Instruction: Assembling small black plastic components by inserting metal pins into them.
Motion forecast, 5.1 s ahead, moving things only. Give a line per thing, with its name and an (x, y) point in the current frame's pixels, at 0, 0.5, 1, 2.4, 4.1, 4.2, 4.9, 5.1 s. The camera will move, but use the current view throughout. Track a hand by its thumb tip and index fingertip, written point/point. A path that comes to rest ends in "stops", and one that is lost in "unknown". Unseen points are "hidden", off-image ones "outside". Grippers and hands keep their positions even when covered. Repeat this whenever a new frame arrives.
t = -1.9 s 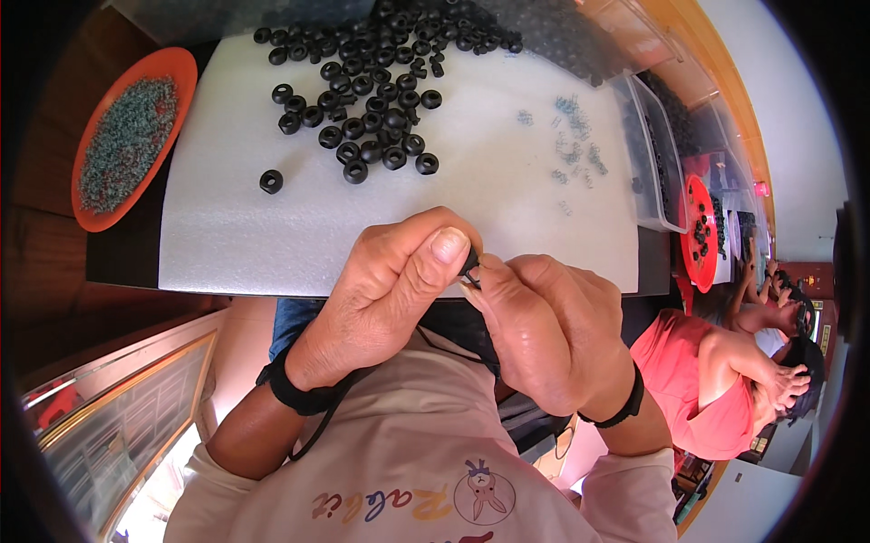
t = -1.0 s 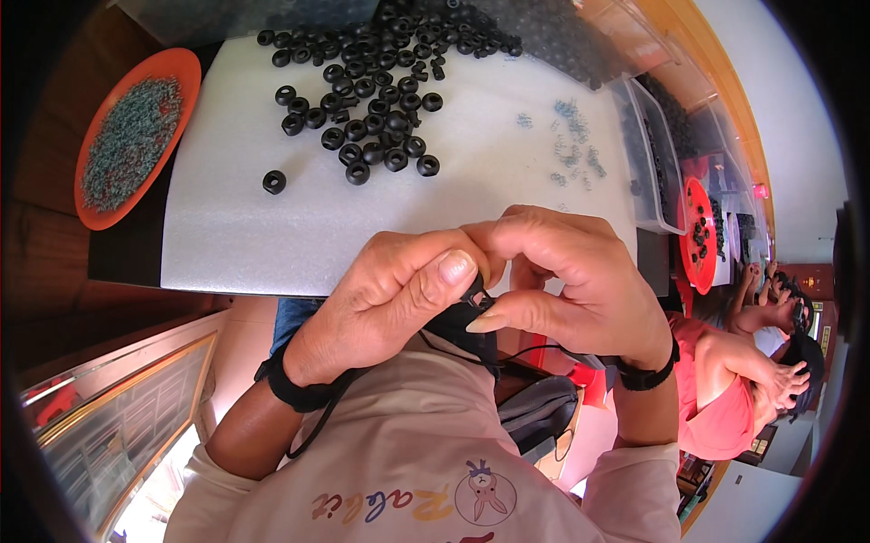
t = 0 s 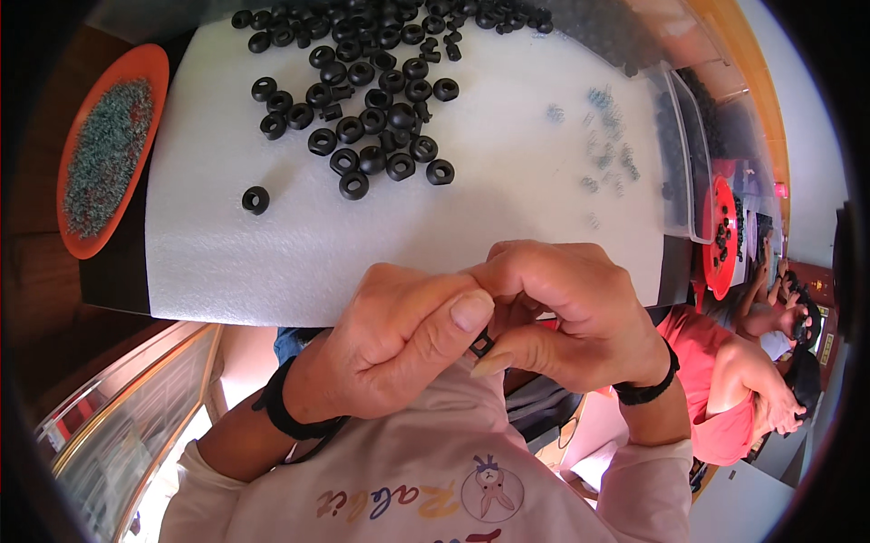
black round plastic housing: (480, 333) (479, 313) (471, 287) (489, 287) (470, 318) (472, 320) (468, 315) (467, 311)
small black slotted plastic insert: (483, 346) (479, 326) (490, 299) (511, 268) (514, 323) (515, 326) (523, 306) (512, 295)
left hand: (481, 293)/(473, 339) (484, 276)/(480, 324) (451, 249)/(481, 299) (472, 274)/(491, 286) (462, 284)/(480, 321) (463, 287)/(480, 323) (452, 281)/(483, 321) (453, 277)/(484, 316)
right hand: (469, 371)/(507, 314) (472, 358)/(488, 288) (477, 313)/(504, 299) (516, 283)/(523, 258) (510, 339)/(527, 314) (506, 342)/(525, 316) (543, 316)/(532, 304) (536, 312)/(523, 294)

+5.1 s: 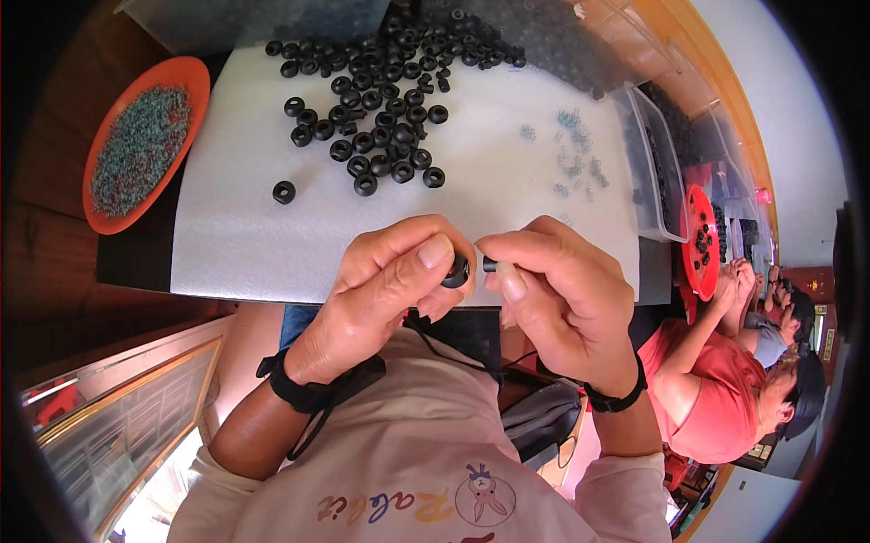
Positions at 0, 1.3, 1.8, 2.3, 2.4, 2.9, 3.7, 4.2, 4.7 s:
black round plastic housing: (455, 270) (459, 282) (465, 288) (467, 281) (467, 282) (460, 285) (464, 297) stops
small black slotted plastic insert: (492, 265) (493, 279) (486, 301) (488, 295) (488, 293) (489, 297) (481, 310) stops
left hand: (443, 235)/(470, 281) (448, 243)/(464, 292) (456, 252)/(465, 295) (457, 245)/(467, 296) (457, 245)/(466, 296) (453, 238)/(463, 298) (458, 255)/(468, 303) (464, 256)/(469, 302) (461, 248)/(463, 306)
right hand: (514, 282)/(500, 259) (504, 288)/(502, 274) (465, 321)/(496, 295) (480, 306)/(502, 289) (490, 302)/(501, 289) (493, 309)/(499, 290) (488, 321)/(499, 300) (482, 325)/(497, 304) (492, 328)/(502, 307)

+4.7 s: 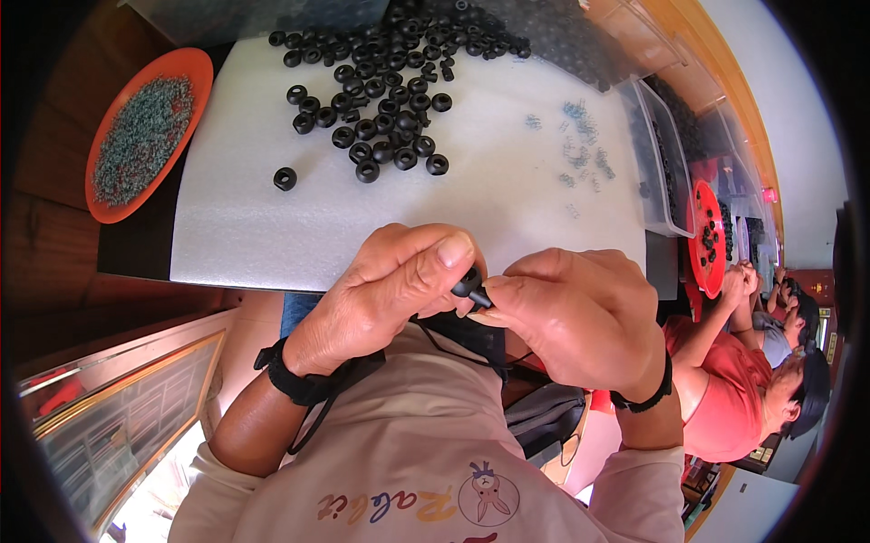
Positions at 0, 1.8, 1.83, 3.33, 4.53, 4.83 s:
black round plastic housing: (466, 282) (447, 249) (448, 250) (463, 252) (466, 296) (454, 285)
small black slotted plastic insert: (481, 297) (478, 272) (482, 273) (480, 266) (473, 312) (461, 302)
left hand: (462, 231)/(465, 293) (428, 205)/(459, 273) (425, 202)/(459, 270) (444, 208)/(468, 266) (483, 250)/(489, 303) (455, 235)/(478, 293)
right hand: (494, 316)/(505, 294) (474, 289)/(483, 262) (478, 287)/(486, 261) (488, 289)/(490, 258) (472, 332)/(463, 259) (457, 313)/(449, 246)

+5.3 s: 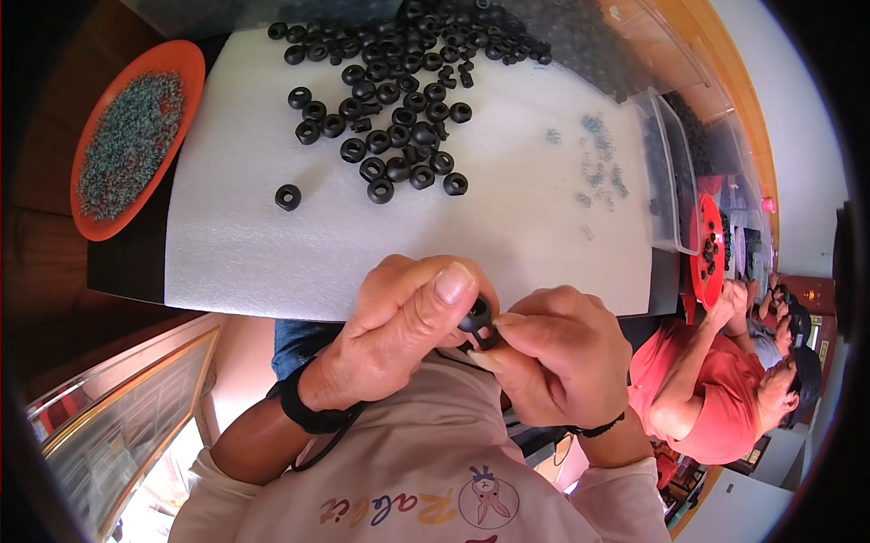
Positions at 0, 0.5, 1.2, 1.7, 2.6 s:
black round plastic housing: (474, 315) (482, 323) (478, 329) (483, 310) (496, 314)
small black slotted plastic insert: (487, 335) (495, 339) (487, 346) (489, 326) (499, 322)
left hand: (474, 274)/(483, 329) (478, 295)/(479, 334) (476, 281)/(482, 345) (482, 253)/(481, 334) (482, 256)/(486, 319)
right hand: (473, 350)/(493, 317) (484, 353)/(493, 326) (481, 361)/(473, 287) (480, 345)/(478, 284) (466, 333)/(484, 263)

